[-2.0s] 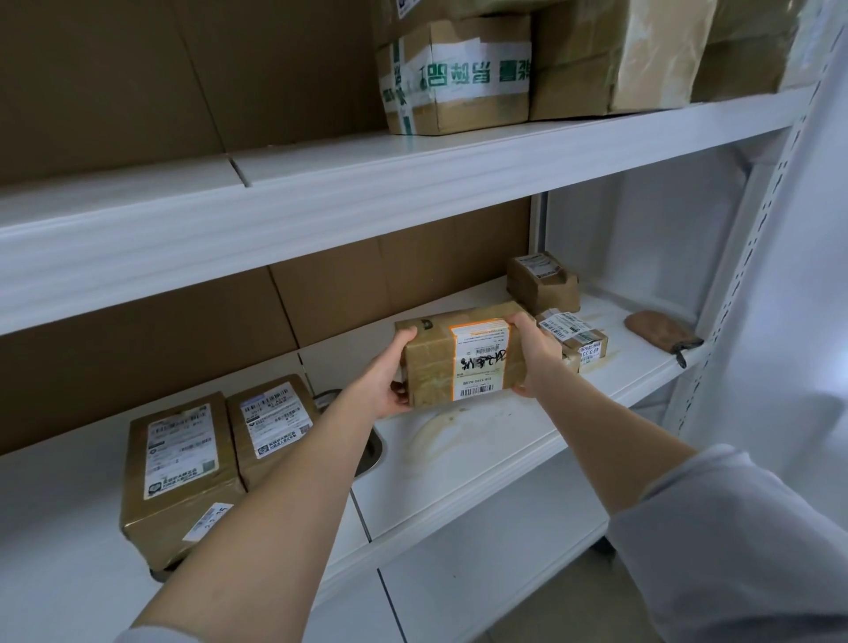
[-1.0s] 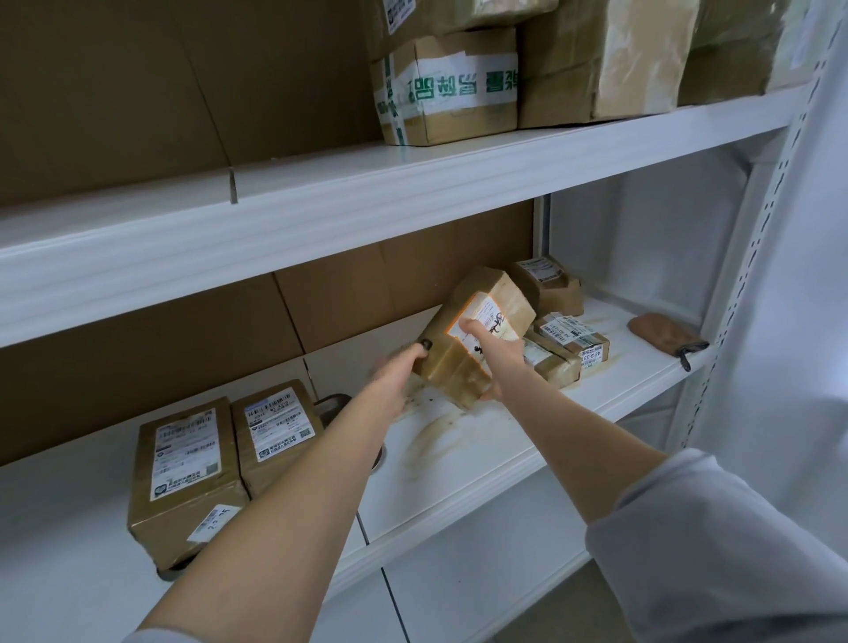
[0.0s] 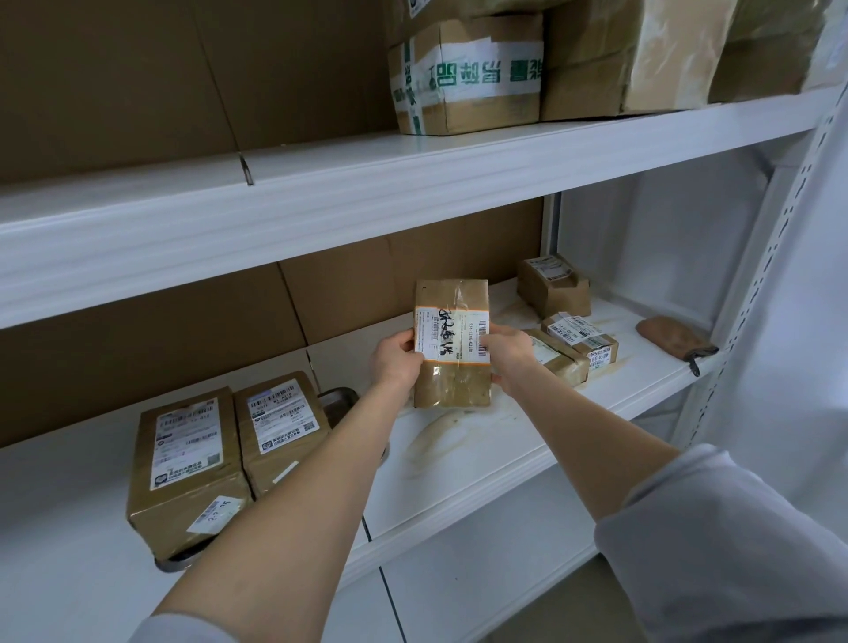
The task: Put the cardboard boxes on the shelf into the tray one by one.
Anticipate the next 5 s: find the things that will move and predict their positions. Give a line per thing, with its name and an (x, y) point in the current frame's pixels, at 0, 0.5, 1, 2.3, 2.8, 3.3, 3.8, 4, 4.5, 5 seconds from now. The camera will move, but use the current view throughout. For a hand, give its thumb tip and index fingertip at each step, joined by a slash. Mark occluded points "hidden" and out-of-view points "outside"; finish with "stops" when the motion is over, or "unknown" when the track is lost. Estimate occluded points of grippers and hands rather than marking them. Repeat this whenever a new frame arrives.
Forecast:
taped cardboard box with orange-edged label and black handwriting: (452, 342) (443, 339) (442, 339) (430, 341) (430, 343) (438, 356) (448, 352) (452, 343) (444, 345) (446, 348)
left hand: (420, 358)/(425, 334) (408, 349)/(407, 332) (409, 344)/(408, 328) (459, 352)/(392, 336) (457, 354)/(391, 329) (449, 331)/(422, 350) (440, 326)/(440, 355) (443, 330)/(443, 347) (444, 342)/(448, 344) (456, 329)/(446, 328)
right hand: (485, 343)/(475, 330) (476, 342)/(466, 326) (478, 340)/(466, 329) (473, 343)/(454, 333) (464, 344)/(452, 334) (467, 325)/(486, 333) (461, 318)/(478, 349) (463, 321)/(468, 348) (450, 353)/(473, 341) (430, 354)/(491, 320)

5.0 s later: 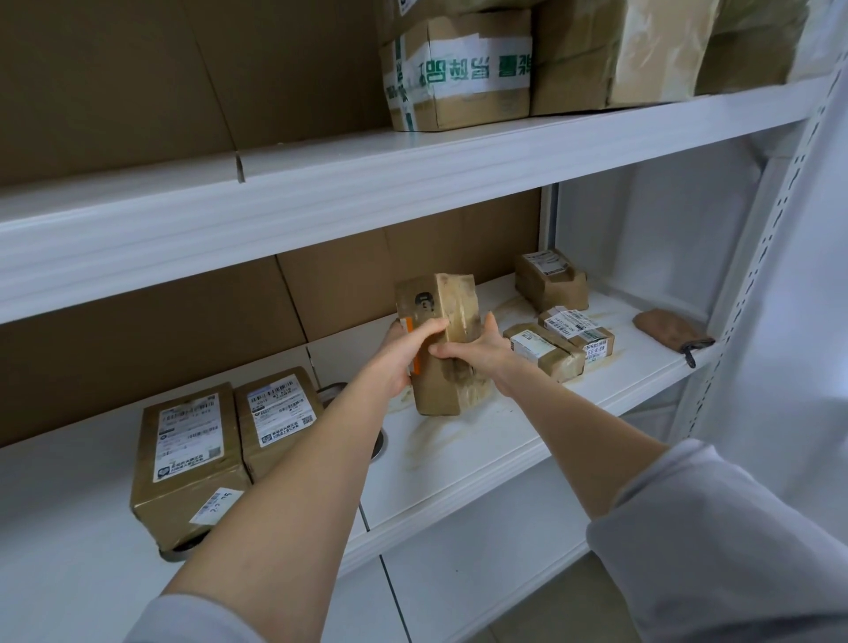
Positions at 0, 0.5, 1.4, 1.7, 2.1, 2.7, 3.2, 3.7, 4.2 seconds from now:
taped cardboard box with orange-edged label and black handwriting: (441, 342) (442, 342) (445, 337) (444, 344) (443, 343) (442, 332) (450, 330) (428, 336) (331, 337)
left hand: (450, 323)/(441, 322) (433, 324)/(428, 327) (421, 318)/(422, 324) (408, 323)/(416, 333) (411, 317)/(429, 336) (436, 330)/(425, 345) (459, 313)/(436, 314) (429, 306)/(425, 335) (322, 300)/(305, 339)
right hand: (425, 348)/(486, 314) (475, 305)/(482, 331) (488, 307)/(489, 337) (480, 311)/(468, 341) (468, 324)/(468, 339) (474, 309)/(486, 339) (459, 311)/(471, 336) (465, 310)/(459, 335) (358, 299)/(361, 329)

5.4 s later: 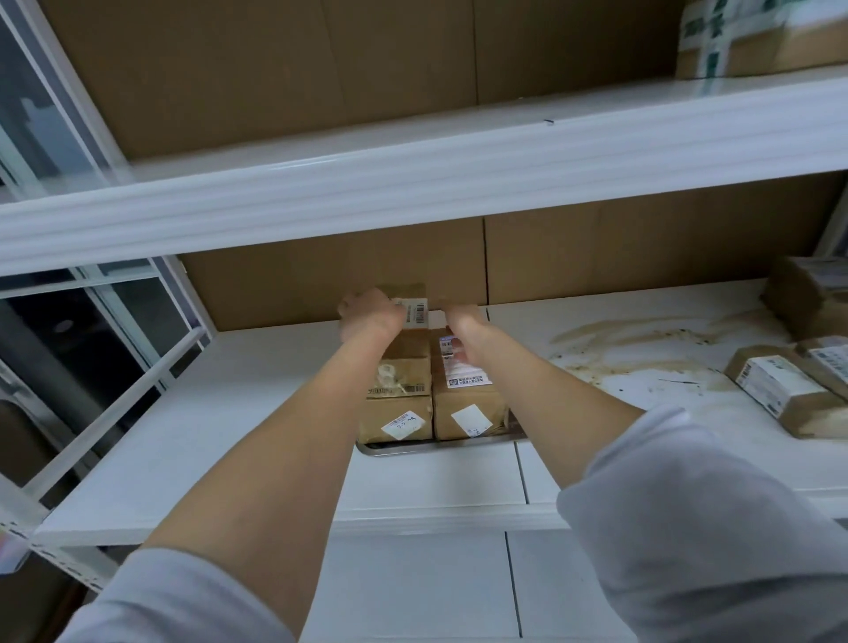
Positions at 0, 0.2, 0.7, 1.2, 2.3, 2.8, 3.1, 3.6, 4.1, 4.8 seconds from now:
taped cardboard box with orange-edged label and black handwriting: (398, 339) (376, 343) stops
dented cardboard box with white shipping label: (811, 297) (811, 297) (811, 297) (811, 297) (838, 295) outside outside outside outside (768, 345)
left hand: (396, 307)/(375, 304) (449, 286)/(433, 273) (628, 306)/(623, 304) (794, 333)/(789, 320) outside/(835, 286) outside outside outside outside (790, 349)/(755, 340)
right hand: (445, 302)/(446, 317) (488, 293)/(493, 311) (643, 317)/(650, 329) outside/(841, 359) outside outside outside outside outside (753, 371)/(762, 359)

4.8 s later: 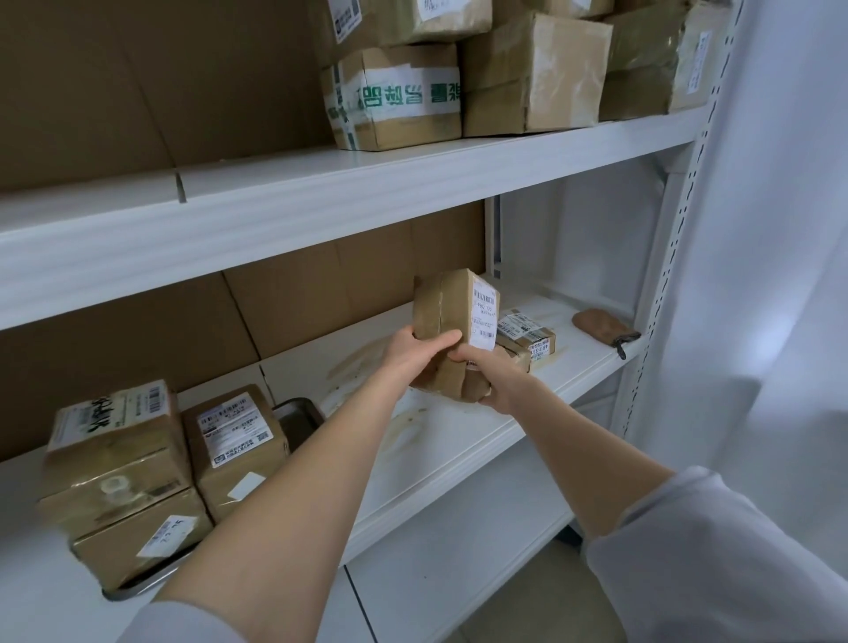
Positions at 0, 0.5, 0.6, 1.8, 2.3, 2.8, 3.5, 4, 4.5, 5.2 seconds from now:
dented cardboard box with white shipping label: (454, 331) (449, 335) (449, 337) (447, 339) (437, 342) (437, 344) (439, 342) (437, 346) (440, 349) (444, 345)
left hand: (458, 332)/(444, 331) (467, 347)/(426, 331) (454, 359)/(422, 335) (438, 334)/(431, 343) (420, 326)/(423, 343) (427, 346)/(426, 340) (401, 353)/(406, 344) (462, 335)/(428, 363) (426, 336)/(433, 359) (440, 327)/(436, 362)
right hand: (443, 354)/(453, 343) (445, 366)/(455, 342) (453, 373)/(460, 349) (477, 362)/(483, 356) (462, 355)/(470, 354) (455, 350)/(471, 347) (464, 339)/(487, 350) (456, 351)/(457, 341) (465, 340)/(477, 365) (464, 363)/(474, 348)

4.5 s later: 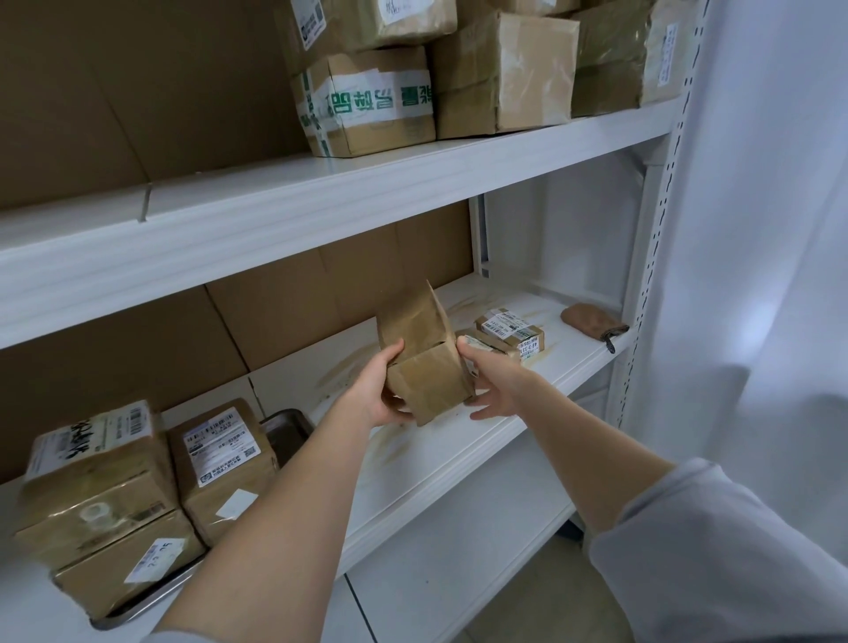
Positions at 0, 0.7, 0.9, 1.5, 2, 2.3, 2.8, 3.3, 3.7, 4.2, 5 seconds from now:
dented cardboard box with white shipping label: (425, 354) (429, 349) (428, 350) (408, 343) (394, 345) (352, 352) (241, 376) (212, 406) (211, 414) (222, 420) (203, 419)
left hand: (411, 342)/(419, 364) (424, 332)/(423, 367) (422, 333)/(419, 364) (404, 318)/(389, 346) (371, 323)/(368, 358) (325, 343)/(303, 346) (211, 368)/(180, 357) (155, 404)/(141, 400) (166, 412)/(148, 410) (191, 376)/(180, 358) (417, 345)/(428, 346)
right hand: (451, 343)/(465, 367) (451, 367)/(461, 351) (450, 366)/(460, 349) (404, 336)/(432, 346) (424, 335)/(426, 356) (401, 347)/(403, 335) (253, 337)/(275, 372) (222, 388)/(237, 399) (218, 385)/(231, 398) (251, 354)/(271, 371) (458, 344)/(464, 343)

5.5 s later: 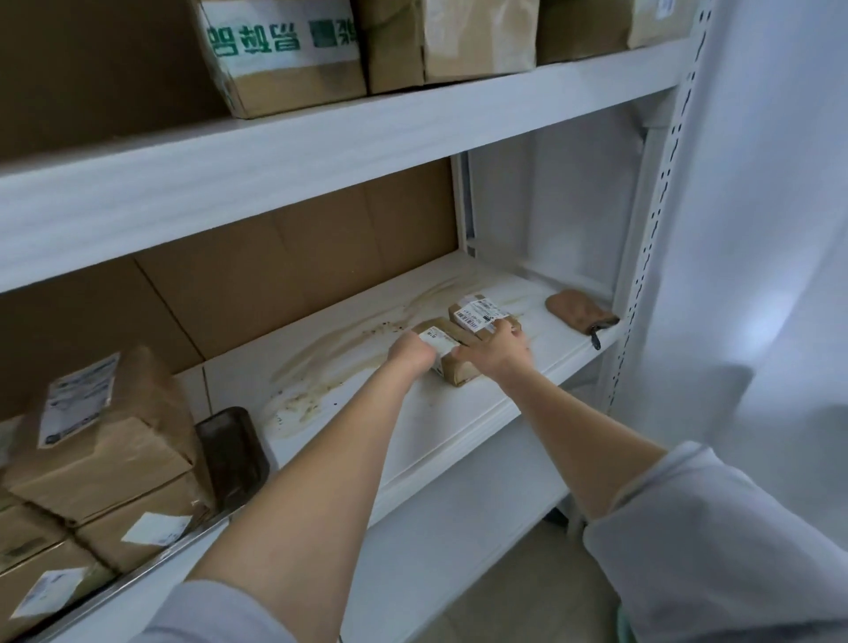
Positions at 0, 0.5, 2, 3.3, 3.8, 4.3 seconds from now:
small narrow stained cardboard box with white label: (448, 350) (435, 342) (442, 340) (414, 353) (415, 358) (406, 357)
left hand: (434, 352)/(428, 346) (407, 334)/(409, 335) (453, 358)/(429, 330) (366, 339)/(377, 354) (373, 357)/(386, 360) (382, 370)/(387, 348)
right hand: (453, 347)/(500, 324) (430, 359)/(441, 321) (461, 360)/(445, 333) (428, 350)/(427, 345) (446, 353)/(437, 344) (436, 346)/(424, 347)

